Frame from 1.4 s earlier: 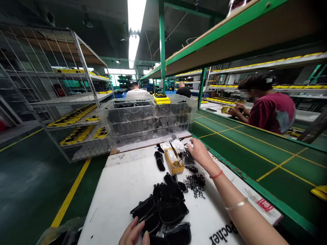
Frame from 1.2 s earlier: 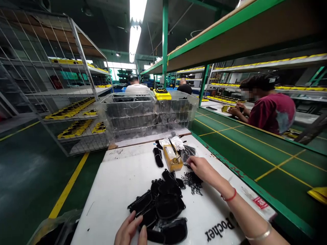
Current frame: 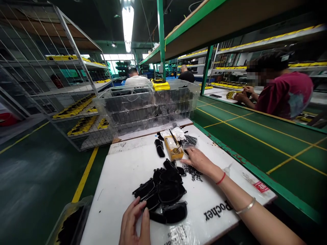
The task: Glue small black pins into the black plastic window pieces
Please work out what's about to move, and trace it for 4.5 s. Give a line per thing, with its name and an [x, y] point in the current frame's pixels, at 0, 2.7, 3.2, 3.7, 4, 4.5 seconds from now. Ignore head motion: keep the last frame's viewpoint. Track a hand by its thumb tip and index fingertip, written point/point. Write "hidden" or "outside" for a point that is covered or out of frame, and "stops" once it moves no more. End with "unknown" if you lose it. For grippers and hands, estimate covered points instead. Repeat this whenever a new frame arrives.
right hand: [181, 160]/[184, 151] [184, 154]/[181, 153] [189, 150]/[184, 148] [204, 175]/[191, 167] [215, 183]/[199, 176] [222, 192]/[204, 182]

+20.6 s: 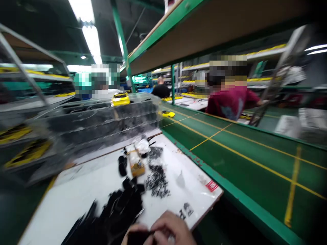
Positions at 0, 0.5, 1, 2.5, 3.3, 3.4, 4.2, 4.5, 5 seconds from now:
black plastic window piece: [139, 238] [147, 240] [148, 236] [158, 216] [151, 229] [148, 234] [152, 237] [158, 229] [158, 219]
right hand: [155, 240]/[151, 239] [160, 230]/[157, 229] [161, 228]/[158, 226] [168, 206]/[165, 208] [161, 218]/[158, 219] [159, 222]/[157, 224] [160, 228]/[161, 224] [166, 224]/[166, 219] [171, 212]/[165, 215]

